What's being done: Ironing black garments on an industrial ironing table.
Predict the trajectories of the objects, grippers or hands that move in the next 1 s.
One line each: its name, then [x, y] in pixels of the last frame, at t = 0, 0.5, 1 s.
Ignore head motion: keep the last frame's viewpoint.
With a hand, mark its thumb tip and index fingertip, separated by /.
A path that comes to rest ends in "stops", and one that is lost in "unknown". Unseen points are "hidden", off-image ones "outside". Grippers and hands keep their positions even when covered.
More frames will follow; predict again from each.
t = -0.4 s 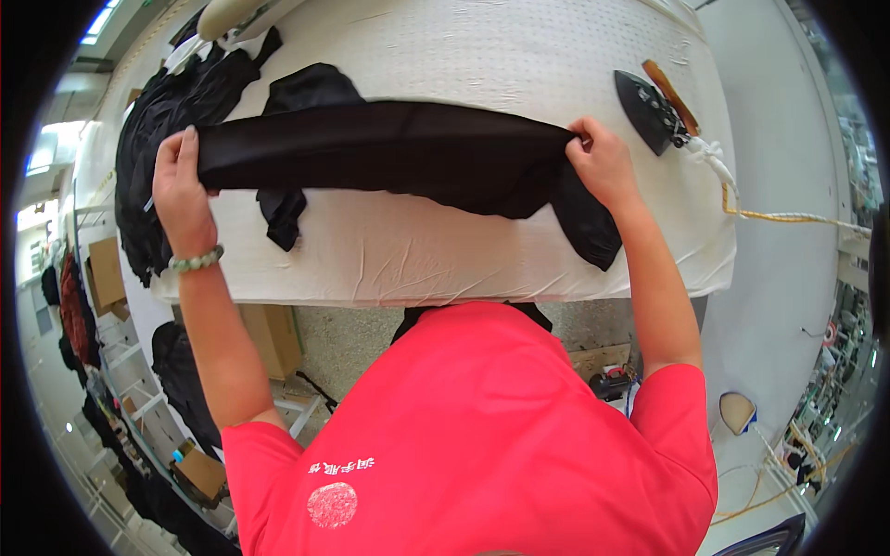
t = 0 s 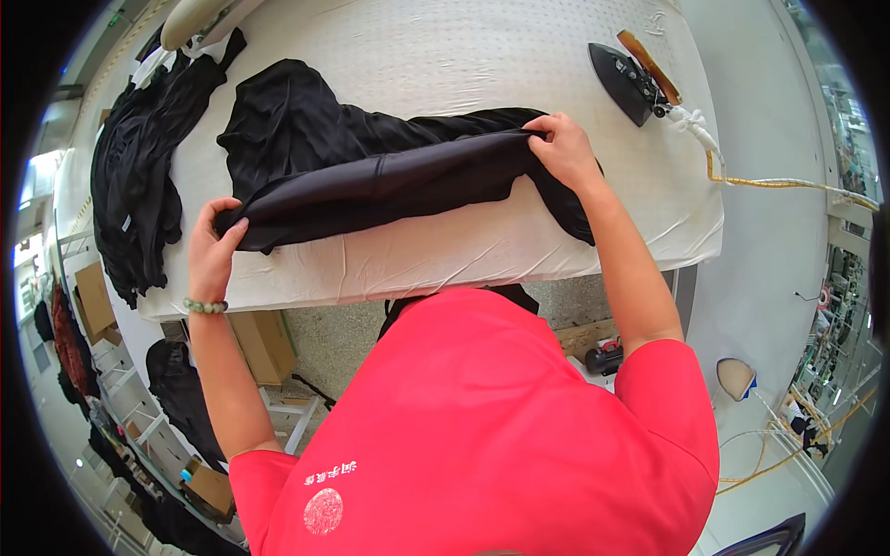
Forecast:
black garment: [387, 170] [377, 167] [307, 163]
left hand: [242, 221]/[237, 202] [192, 254]/[192, 232] [113, 286]/[108, 257]
right hand: [537, 138]/[531, 128] [545, 136]/[537, 135] [767, 197]/[762, 169]

